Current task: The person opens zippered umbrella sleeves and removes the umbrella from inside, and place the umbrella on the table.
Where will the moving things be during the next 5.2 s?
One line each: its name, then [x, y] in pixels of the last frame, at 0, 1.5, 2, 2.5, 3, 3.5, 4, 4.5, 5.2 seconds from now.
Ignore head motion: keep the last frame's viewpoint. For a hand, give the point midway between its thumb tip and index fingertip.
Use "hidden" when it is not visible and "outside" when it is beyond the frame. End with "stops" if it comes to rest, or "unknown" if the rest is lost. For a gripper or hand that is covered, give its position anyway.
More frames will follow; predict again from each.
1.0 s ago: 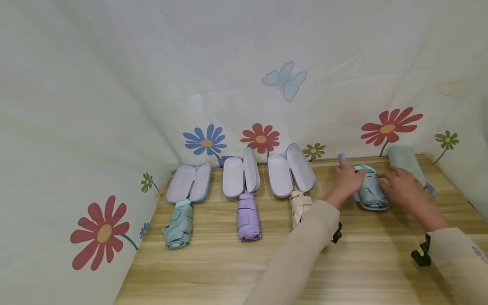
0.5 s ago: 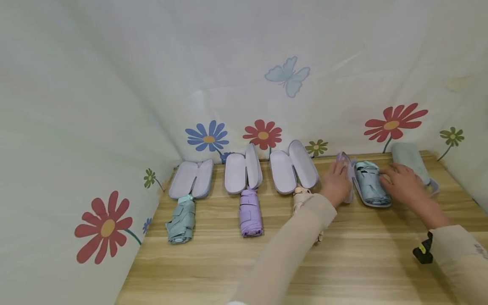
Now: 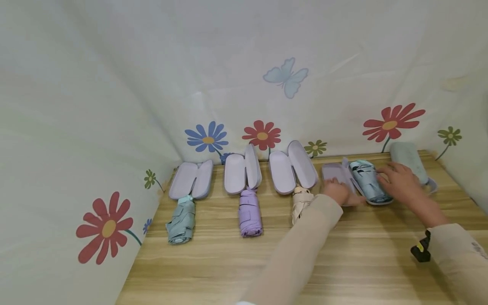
light teal folded umbrella with black trim: [370, 181] [369, 173] [367, 173] [361, 171] [355, 167] [357, 163] [382, 188] [379, 214] [364, 209]
zippered umbrella case with dark gray-purple lining: [352, 182] hidden [351, 173] [347, 171] [340, 168] [341, 166] [342, 165] stops
right hand: [369, 173] [359, 166] [356, 168] [352, 168] [344, 163] [347, 157] [366, 179] [361, 204] [347, 200]

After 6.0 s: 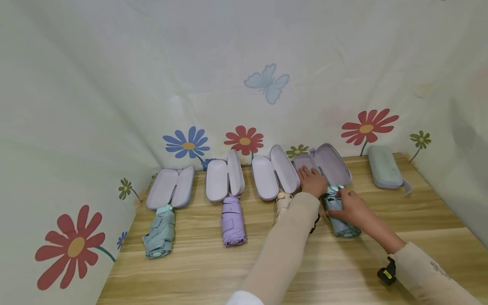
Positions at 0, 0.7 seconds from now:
left hand: [311, 172] [320, 164]
right hand: [325, 203] [344, 191]

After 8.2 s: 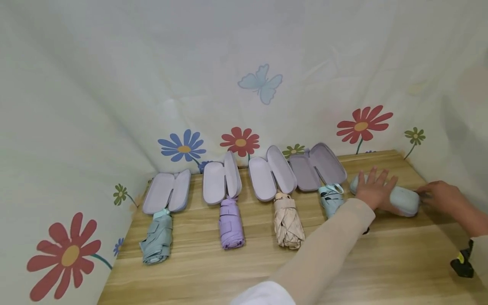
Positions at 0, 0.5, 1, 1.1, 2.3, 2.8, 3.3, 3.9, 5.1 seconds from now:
left hand: [391, 194] [393, 193] [393, 193] [393, 193] [392, 188] [391, 185] [386, 195] [395, 196] [390, 180]

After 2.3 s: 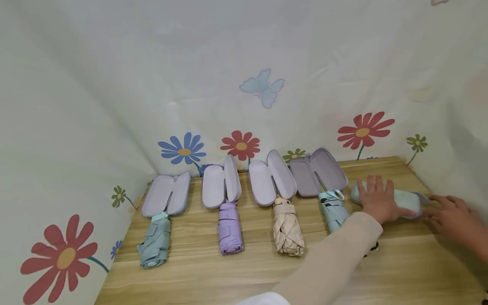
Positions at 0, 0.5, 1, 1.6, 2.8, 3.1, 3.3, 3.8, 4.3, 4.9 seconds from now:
left hand: [394, 195] [393, 192] [387, 202] [397, 204] [392, 187] [391, 188] [391, 193] [387, 194] [384, 189] [383, 188]
right hand: [416, 215] [411, 215] [407, 195] [404, 189] [401, 210] [405, 210] [413, 201] [410, 197] [417, 205] [413, 211]

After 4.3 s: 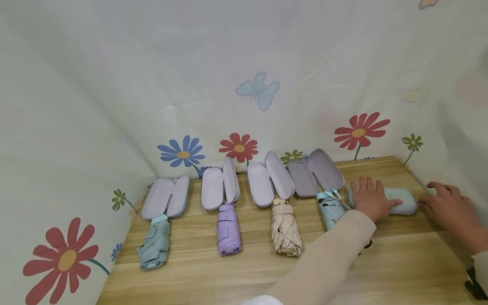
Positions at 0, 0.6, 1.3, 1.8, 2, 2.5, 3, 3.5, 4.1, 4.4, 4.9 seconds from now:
left hand: [381, 189] [380, 187] [391, 200] [388, 196] [387, 194] [385, 192] [385, 192] [386, 194] [381, 194] [386, 199] [394, 198]
right hand: [413, 204] [409, 210] [397, 189] [397, 200] [393, 205] [387, 210] [392, 202] [399, 181] [402, 176] stops

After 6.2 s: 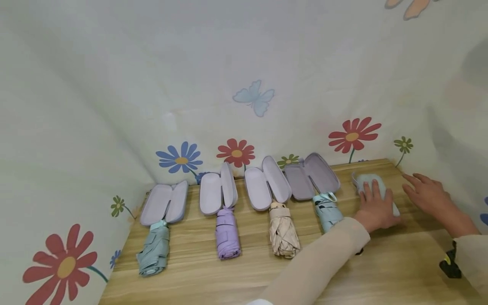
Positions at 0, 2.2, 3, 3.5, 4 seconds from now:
left hand: [388, 201] [373, 208] [375, 201] stops

